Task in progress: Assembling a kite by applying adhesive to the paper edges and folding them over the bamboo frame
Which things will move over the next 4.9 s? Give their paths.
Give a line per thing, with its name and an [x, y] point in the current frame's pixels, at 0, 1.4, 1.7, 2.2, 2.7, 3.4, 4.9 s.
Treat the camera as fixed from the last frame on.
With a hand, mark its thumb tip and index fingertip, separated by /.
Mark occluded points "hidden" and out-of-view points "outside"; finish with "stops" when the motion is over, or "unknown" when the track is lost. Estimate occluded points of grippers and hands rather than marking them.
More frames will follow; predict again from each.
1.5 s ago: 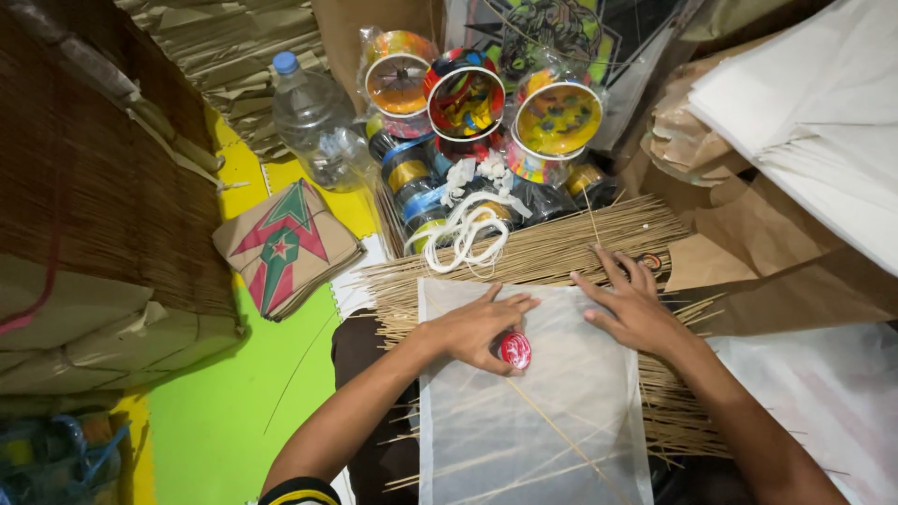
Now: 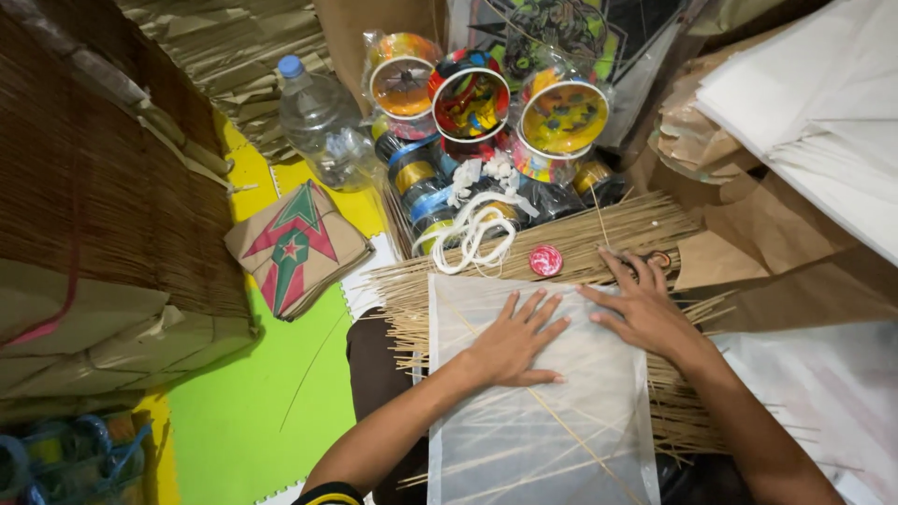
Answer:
left hand: [557, 380]/[566, 319] [495, 285]/[492, 278] [491, 283]/[490, 279] [490, 279]/[492, 274] [481, 281]/[483, 273] [475, 281]/[476, 261] [463, 289]/[470, 271]
right hand: [592, 317]/[578, 293] [618, 296]/[610, 272] [627, 298]/[616, 272] [643, 293]/[631, 267] [650, 287]/[637, 265] [677, 299]/[662, 268] [656, 319]/[650, 285]

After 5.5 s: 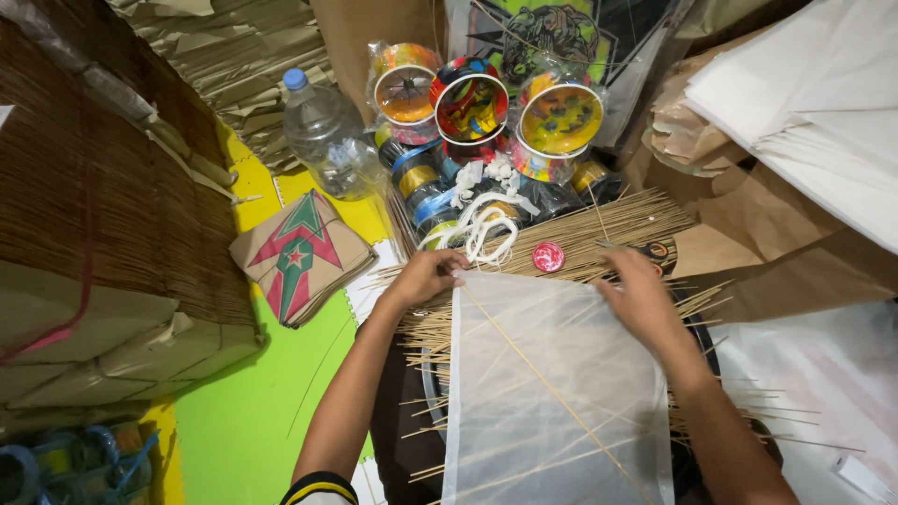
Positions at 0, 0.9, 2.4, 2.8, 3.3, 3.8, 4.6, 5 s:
small round pink glue container: [549, 257] [520, 267] [546, 248] stops
left hand: [460, 286]/[466, 265] [513, 286]/[524, 241] [540, 268]/[543, 230] [459, 279]/[457, 262] [461, 302]/[457, 276] [461, 306]/[451, 272] stops
right hand: [600, 286]/[599, 256] [525, 284]/[527, 270] [566, 265]/[570, 245] [502, 288]/[498, 273] [469, 286]/[463, 272] [464, 285]/[459, 273] [470, 286]/[464, 275] [460, 285]/[456, 273]

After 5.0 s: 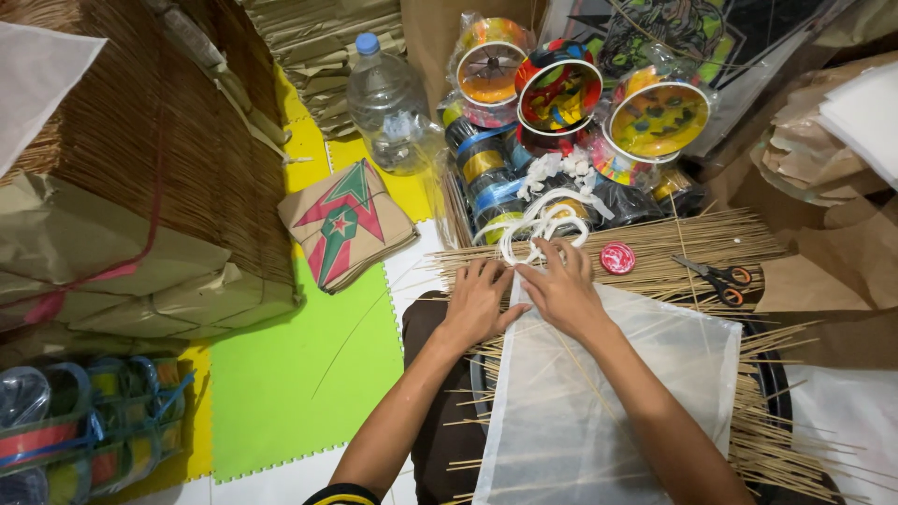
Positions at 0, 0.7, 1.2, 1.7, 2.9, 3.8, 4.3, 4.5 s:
white paper kite with bamboo frame: [609, 407] [612, 410] [622, 411] [627, 417] stops
left hand: [523, 309]/[513, 273] [524, 303]/[518, 279] [545, 283]/[542, 250] [533, 248]/[533, 230] [559, 285]/[557, 243] stops
right hand: [524, 284]/[520, 271] [550, 284]/[550, 253] [569, 286]/[573, 253] [572, 291]/[576, 258] [577, 265]/[581, 233] [564, 271]/[573, 233] [582, 261]/[582, 240] [576, 280]/[582, 241]

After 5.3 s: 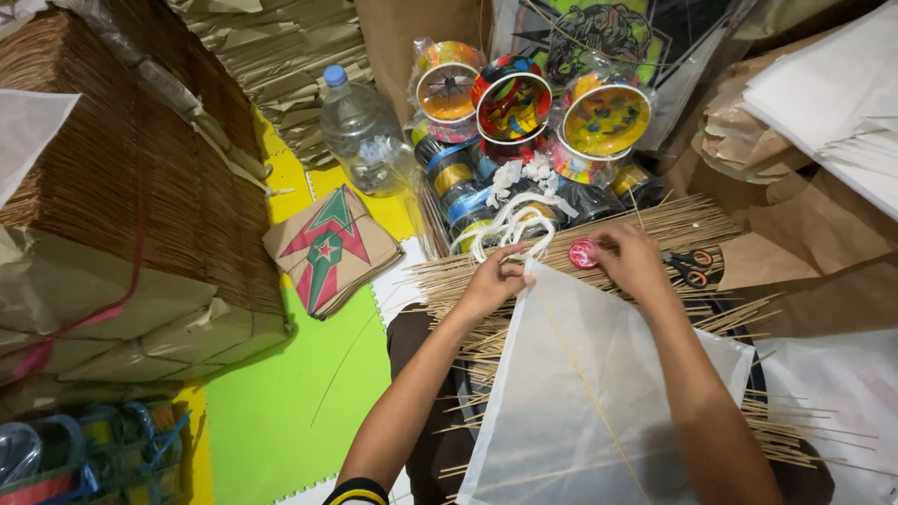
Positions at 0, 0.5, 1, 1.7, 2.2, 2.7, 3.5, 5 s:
right hand: [593, 253]/[592, 240] [591, 274]/[594, 272] [583, 280]/[588, 273] [589, 270]/[586, 245] [563, 290]/[552, 273] [564, 287]/[560, 274] [576, 302]/[555, 277] [591, 299]/[574, 280]

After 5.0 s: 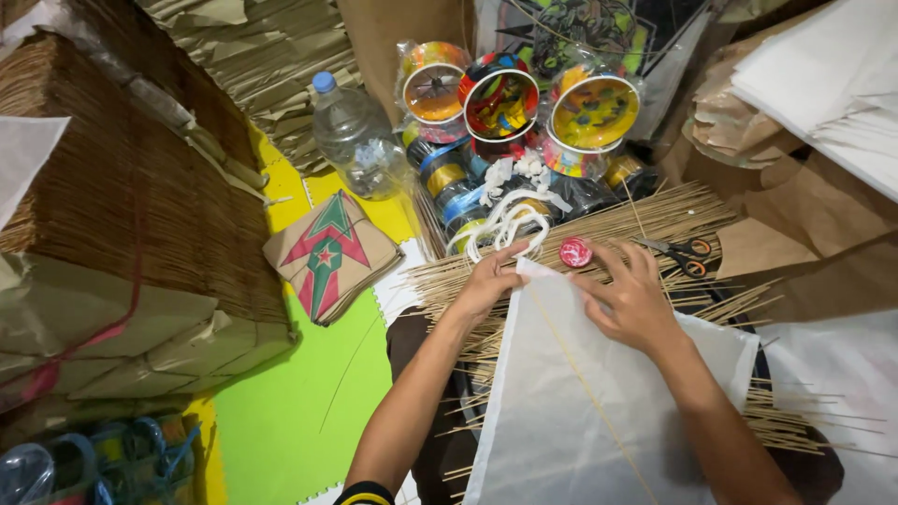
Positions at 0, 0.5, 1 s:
left hand: [523, 284]/[523, 248] [526, 285]/[528, 251] [542, 289]/[549, 273]

